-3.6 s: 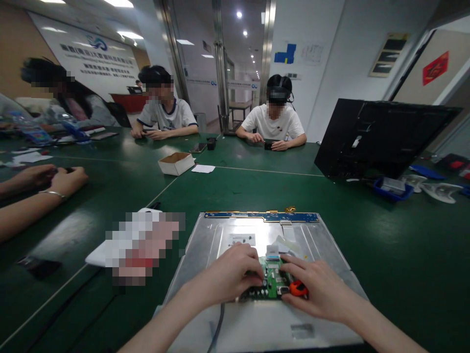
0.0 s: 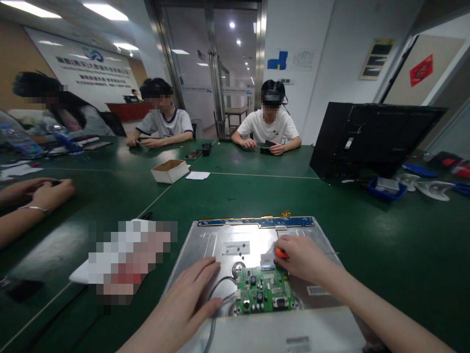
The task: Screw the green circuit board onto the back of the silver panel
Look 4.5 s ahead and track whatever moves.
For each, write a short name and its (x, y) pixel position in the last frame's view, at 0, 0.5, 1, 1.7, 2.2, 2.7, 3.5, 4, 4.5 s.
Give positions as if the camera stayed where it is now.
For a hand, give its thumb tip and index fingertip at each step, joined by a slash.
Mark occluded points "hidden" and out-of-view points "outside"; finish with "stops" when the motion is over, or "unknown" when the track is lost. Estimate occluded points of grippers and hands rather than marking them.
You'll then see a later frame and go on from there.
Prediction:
green circuit board: (264, 291) (264, 291) (265, 290) (267, 280) stops
orange and black screwdriver: (281, 253) (283, 263) (286, 275) (291, 278) (350, 245) (325, 250) (322, 255) stops
silver display panel: (261, 289) (261, 289) (262, 289) (266, 280) stops
left hand: (215, 297)/(221, 267) (219, 312)/(222, 267) (224, 317)/(225, 266) (243, 289)/(240, 250) (254, 240)/(255, 231) (236, 242)/(239, 236) (245, 241)/(247, 240) (241, 241)/(248, 240) (237, 240)/(238, 244)
right hand: (280, 259)/(279, 258) (289, 264)/(280, 262) (273, 303)/(265, 262) (280, 305)/(271, 262) (340, 216)/(321, 219) (321, 221)/(303, 240) (320, 224)/(306, 243) (321, 224)/(302, 243) (321, 227)/(302, 244)

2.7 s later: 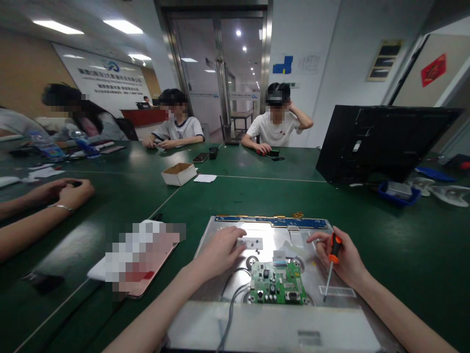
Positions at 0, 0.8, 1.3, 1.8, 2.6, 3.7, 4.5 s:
orange and black screwdriver: (333, 255) (331, 260) (332, 262) (332, 264) (328, 266) (332, 263) (270, 214)
small black screw: hidden hidden (255, 240) (247, 241) (256, 262) stops
left hand: (243, 244)/(245, 238) (252, 244)/(254, 243) (248, 243)/(255, 243) (244, 242)/(245, 246) (253, 265)/(255, 266) stops
right hand: (329, 225)/(310, 244) (328, 228)/(313, 247) (329, 228)/(310, 247) (329, 231)/(309, 248) (328, 233)/(309, 250) (332, 228)/(314, 246) (258, 225)/(265, 210)

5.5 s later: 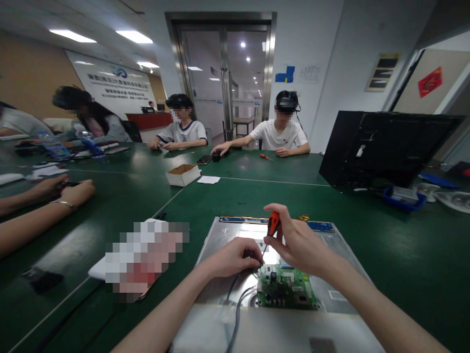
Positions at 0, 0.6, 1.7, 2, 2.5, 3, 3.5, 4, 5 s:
right hand: (271, 239)/(264, 213) (266, 243)/(252, 213) (267, 240)/(253, 212) (266, 239)/(254, 216) (263, 237)/(258, 221) stops

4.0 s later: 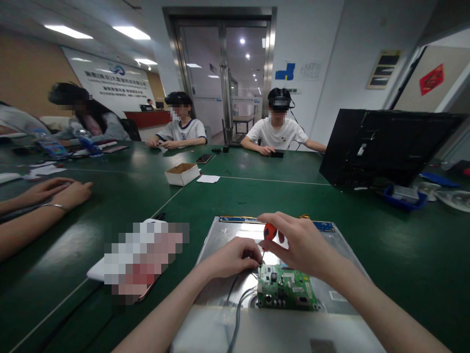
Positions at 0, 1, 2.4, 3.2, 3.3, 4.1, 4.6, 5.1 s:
right hand: (264, 240)/(256, 223) (272, 240)/(257, 220) (267, 242)/(263, 227) (274, 244)/(261, 227) (273, 241)/(263, 225) (269, 248)/(262, 232) (265, 246)/(262, 229) (270, 245)/(269, 236)

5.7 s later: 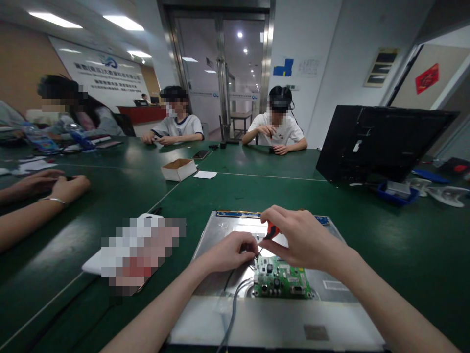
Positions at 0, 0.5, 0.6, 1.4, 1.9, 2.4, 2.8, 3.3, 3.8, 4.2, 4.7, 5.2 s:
right hand: (265, 241)/(263, 229) (267, 239)/(262, 228) (270, 240)/(260, 227) (268, 235)/(256, 216) (269, 235)/(257, 218) (265, 240)/(253, 220) (259, 238)/(259, 229) (264, 233)/(259, 222) (267, 240)/(255, 227) (265, 239)/(258, 227) stops

